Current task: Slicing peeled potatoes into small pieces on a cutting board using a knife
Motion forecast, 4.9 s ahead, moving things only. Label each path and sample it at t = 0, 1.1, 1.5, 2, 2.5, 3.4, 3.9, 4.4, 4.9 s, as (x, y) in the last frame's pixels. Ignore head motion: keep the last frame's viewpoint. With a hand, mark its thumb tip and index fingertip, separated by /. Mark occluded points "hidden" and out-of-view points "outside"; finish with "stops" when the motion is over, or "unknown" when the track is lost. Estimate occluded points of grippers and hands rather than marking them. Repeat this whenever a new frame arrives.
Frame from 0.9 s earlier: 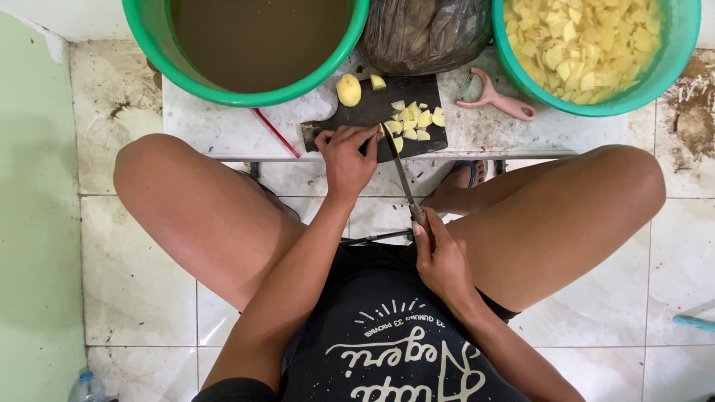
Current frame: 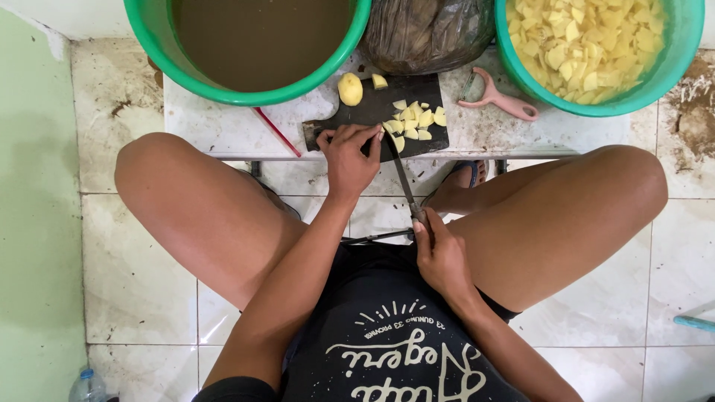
right hand: (413, 225)/(419, 208) (410, 226)/(416, 206) (404, 216)/(411, 199) (414, 224)/(419, 205) (417, 229)/(421, 211) (403, 215)/(409, 199) (403, 213)/(412, 197) (417, 228)/(421, 209) (413, 226)/(417, 209)

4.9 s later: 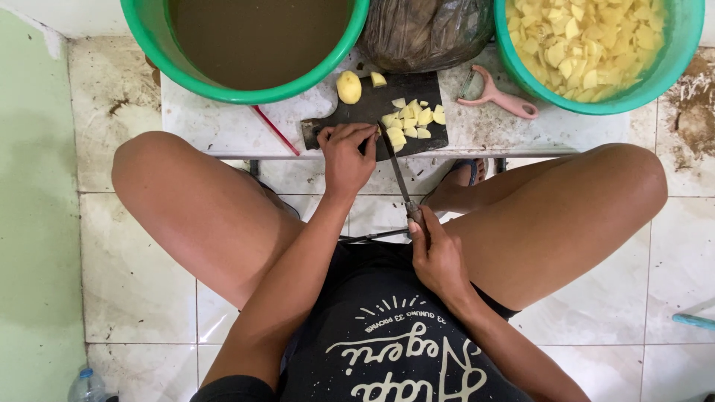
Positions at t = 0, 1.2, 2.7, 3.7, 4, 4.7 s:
right hand: (411, 225)/(415, 208) (411, 224)/(415, 207) (411, 220)/(413, 203) (401, 211)/(408, 193) (400, 214)/(408, 199) (412, 225)/(416, 207)

